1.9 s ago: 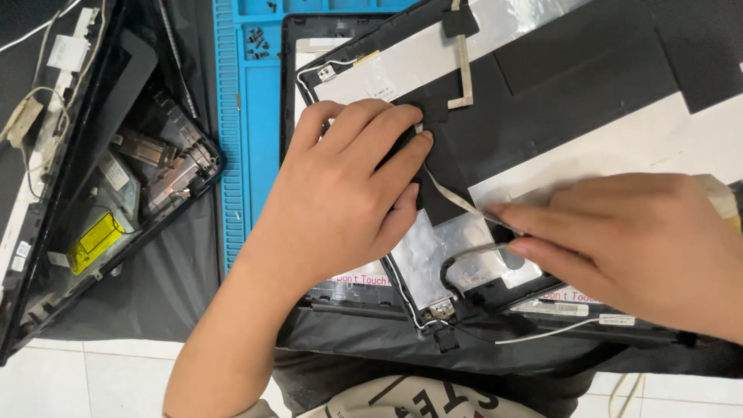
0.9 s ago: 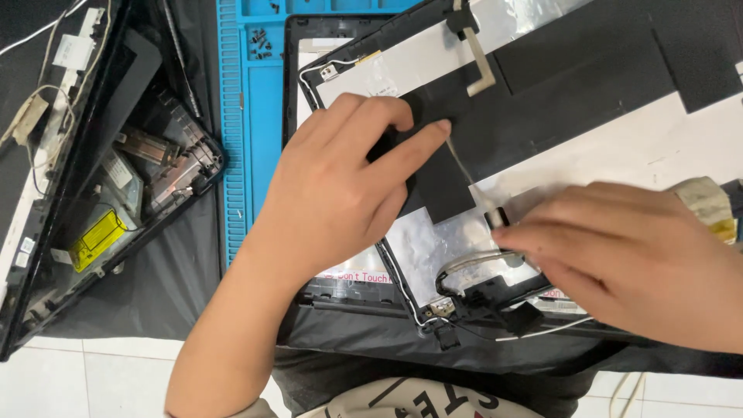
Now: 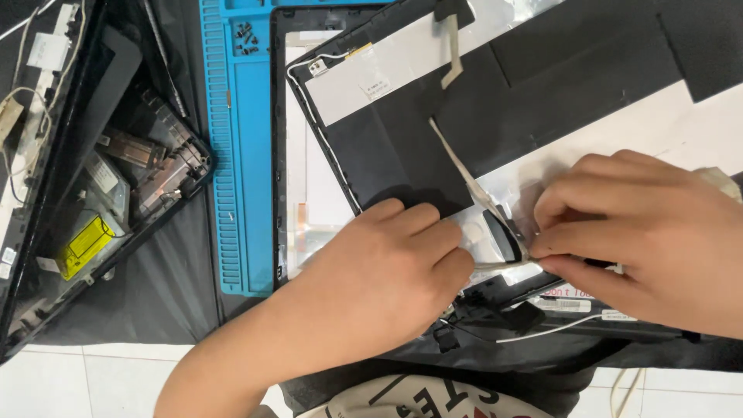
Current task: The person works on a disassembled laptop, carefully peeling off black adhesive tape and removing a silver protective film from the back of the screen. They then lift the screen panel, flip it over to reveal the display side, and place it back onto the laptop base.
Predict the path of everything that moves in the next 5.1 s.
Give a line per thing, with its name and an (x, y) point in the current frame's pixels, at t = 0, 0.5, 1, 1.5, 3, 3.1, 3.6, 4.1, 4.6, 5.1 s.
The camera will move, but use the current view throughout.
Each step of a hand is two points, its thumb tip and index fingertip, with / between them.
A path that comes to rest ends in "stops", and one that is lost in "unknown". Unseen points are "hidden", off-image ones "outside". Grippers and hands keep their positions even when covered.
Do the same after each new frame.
black laptop lid with silver foil lining: (563, 116) (561, 106) (559, 93) (547, 112) (592, 113) (586, 115) (560, 117) (556, 124) (553, 128) (527, 143)
gray display cable with yellow connector: (525, 258) (529, 254) (521, 254) (495, 260) (518, 259) (520, 257) (546, 245) (565, 224) (555, 240) (481, 262)
left hand: (445, 292)/(431, 285) (475, 295)/(479, 281) (469, 305)/(495, 269) (472, 288)/(476, 265) (480, 293)/(493, 267) (480, 295)/(504, 263) (542, 303)/(551, 266) (584, 250)/(637, 201) (593, 265)/(607, 224) (649, 199)/outside
right hand: (553, 271)/(544, 255) (566, 274)/(551, 255) (608, 240)/(586, 210) (675, 224)/(637, 174) (667, 207)/(652, 184) (682, 208)/(664, 186) (717, 202)/(689, 164) (712, 160)/(705, 138) outside/(739, 145) (742, 139)/(719, 125)

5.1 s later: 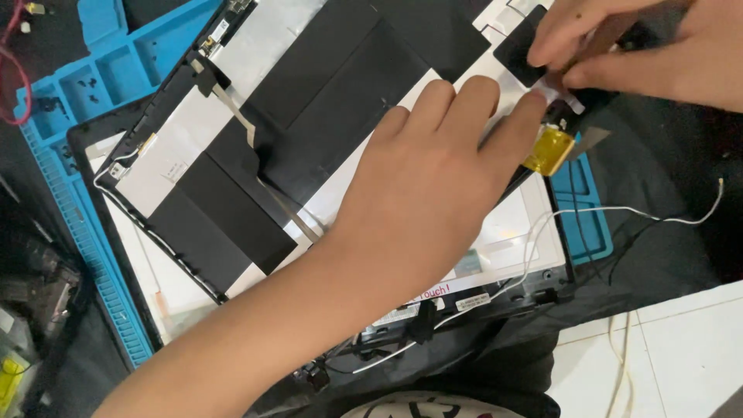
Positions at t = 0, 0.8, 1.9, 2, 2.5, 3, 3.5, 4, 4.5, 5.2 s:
black laptop lid with silver foil lining: (346, 151) (345, 145) (337, 134) (337, 136) (345, 133) (350, 125) (354, 112) (355, 114) (354, 113) (362, 114)
gray display cable with yellow connector: (366, 273) (348, 277) (340, 285) (340, 286) (340, 276) (332, 273) (328, 264) stops
left hand: (469, 168)/(533, 86) (463, 181)/(530, 115) (452, 173)/(467, 162) (463, 163)/(472, 153) (393, 245)/(407, 214) (397, 257)/(409, 205) (401, 249)/(406, 211) (408, 251)/(410, 219) (407, 263)/(409, 229) (412, 247)/(410, 220)
right hand: (571, 69)/(545, 63) (567, 110)/(554, 98) (545, 146)/(526, 122) (540, 139)/(527, 126) (540, 134)/(514, 125) (556, 124)/(530, 121) (502, 187)/(493, 167) (513, 186)/(479, 185) (528, 197)/(485, 197) (516, 203)/(489, 198)

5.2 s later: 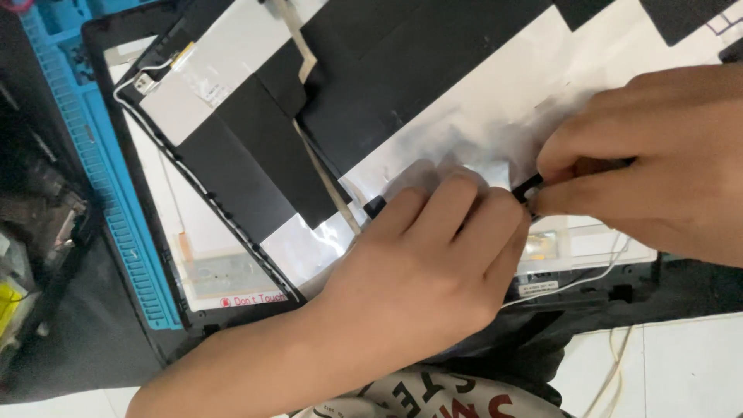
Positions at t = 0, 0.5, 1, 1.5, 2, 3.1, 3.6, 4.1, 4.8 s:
black laptop lid with silver foil lining: (435, 93) (466, 92) (441, 110) (434, 117) (432, 115) (410, 107) (417, 111) (400, 110) (389, 99)
gray display cable with yellow connector: (385, 258) (410, 266) (403, 278) (399, 290) (405, 289) (397, 287) stops
thin white antenna wire: (513, 302) (513, 302) (513, 302) (513, 302) (513, 302) (513, 302) (440, 350) (436, 384) (474, 280)
left hand: (495, 248)/(497, 218) (446, 293)/(454, 260) (390, 320)/(391, 279) (395, 328)/(401, 290) (402, 329)/(411, 292) (310, 373)/(306, 343) (334, 358)/(321, 343) (334, 350)/(326, 337) (331, 345)/(339, 333)
right hand: (574, 211)/(547, 203) (580, 242)/(558, 222) (515, 297)/(479, 259) (522, 310)/(481, 276) (517, 310)/(476, 278) (520, 352)/(482, 310) (514, 346)/(494, 324) (503, 395)/(497, 379) (537, 269)/(519, 250)

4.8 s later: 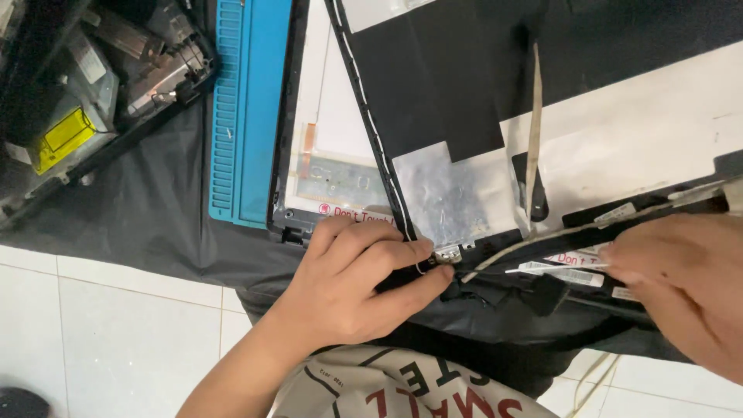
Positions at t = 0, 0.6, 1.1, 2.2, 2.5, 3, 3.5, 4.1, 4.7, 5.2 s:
black laptop lid with silver foil lining: (615, 58) (561, 58) (563, 64) (579, 61) (574, 56) (569, 54) (577, 56) (585, 66) (593, 79) (593, 70)
gray display cable with yellow connector: (532, 240) (532, 240) (534, 259) (511, 251) stops
thin white antenna wire: (563, 267) (542, 238) (569, 277) (527, 286) (524, 282) (518, 276) (530, 270) (536, 270) (539, 275) (540, 276)
left hand: (424, 280)/(445, 270) (440, 343)/(456, 269) (440, 314)/(451, 272) (433, 308)/(433, 280) (441, 310)/(443, 273) (436, 300)/(449, 282) (435, 297)/(451, 283) (442, 304)/(460, 289) (448, 307)/(462, 297) (445, 306)/(459, 298)
right hand: (617, 277)/(615, 253) (618, 238)/(606, 219) (606, 327)/(558, 276) (519, 338)/(506, 310) (563, 313)/(568, 319) (515, 319)/(519, 293) (527, 294)/(530, 290) (516, 318)/(526, 293) (510, 327)/(511, 318) (500, 325)/(519, 318)

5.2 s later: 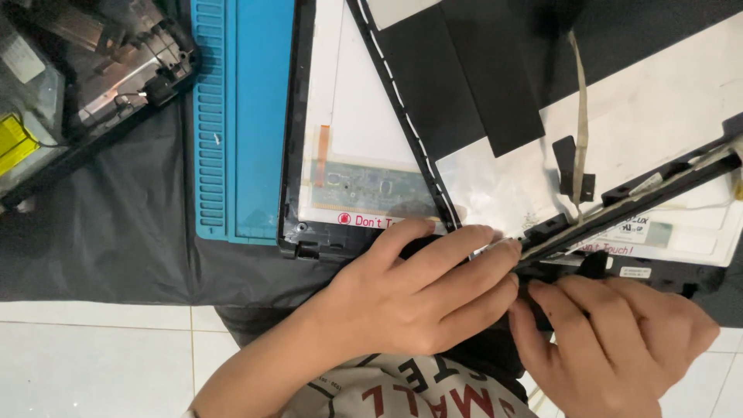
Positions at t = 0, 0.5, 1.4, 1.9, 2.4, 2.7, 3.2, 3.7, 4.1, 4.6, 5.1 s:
black laptop lid with silver foil lining: (639, 33) (647, 35) (658, 30) (650, 30) (639, 32) (643, 29) (639, 30) (640, 30) (636, 29) (648, 27) (657, 26)
gray display cable with yellow connector: (578, 222) (578, 222) (588, 219) (588, 218) (588, 218) (588, 218) (588, 218) (589, 214) (589, 213) (602, 211) (605, 215)
thin white antenna wire: (586, 244) hidden hidden hidden (713, 278) (711, 279) (707, 282) (703, 284) (705, 283) hidden hidden
left hand: (493, 288)/(505, 278) (494, 281)/(506, 271) (495, 282)/(497, 273) (484, 281)/(495, 262) (486, 279)/(512, 253) (483, 283)/(505, 259) (490, 281)/(510, 265) (489, 279)/(511, 258) (490, 278)/(531, 252) (486, 276)/(506, 251) (488, 281)/(507, 256)
right hand: (522, 298)/(541, 288) (517, 314)/(535, 282) (572, 264)/(570, 238) (563, 280)/(570, 259) (528, 313)/(537, 294) (561, 326)/(553, 300) (565, 277)/(574, 268) (543, 273)/(557, 258) (542, 277)/(548, 266) (582, 285)/(596, 269) (544, 312)/(564, 275)

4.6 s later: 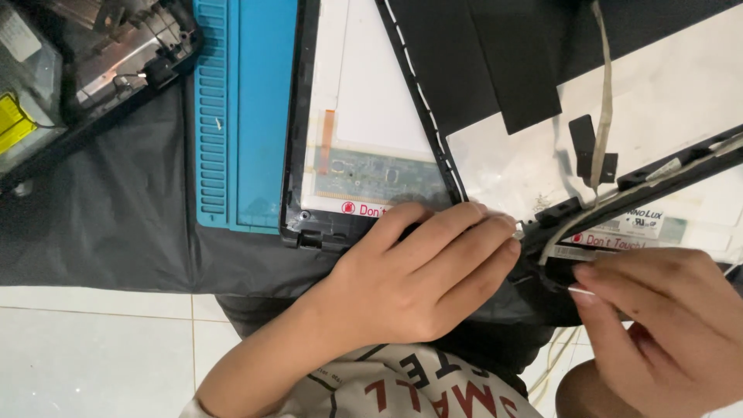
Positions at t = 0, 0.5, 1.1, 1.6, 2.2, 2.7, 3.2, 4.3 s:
gray display cable with yellow connector: (598, 206) (601, 209) (590, 202) (593, 198) (594, 204) (595, 202) (592, 202) (573, 179)
left hand: (487, 263)/(507, 239) (488, 268)/(509, 244) (491, 271)/(508, 242) (487, 271)/(506, 243) (487, 278)/(514, 239) (477, 269)/(508, 239) (483, 272)/(502, 244) (471, 261)/(520, 228)
right hand: (575, 279)/(590, 262) (538, 304)/(559, 268) (520, 265)/(537, 258) (551, 261)/(569, 258) (531, 287)/(549, 255) (533, 279)/(546, 254) (527, 279)/(547, 251) (555, 278)/(585, 239)

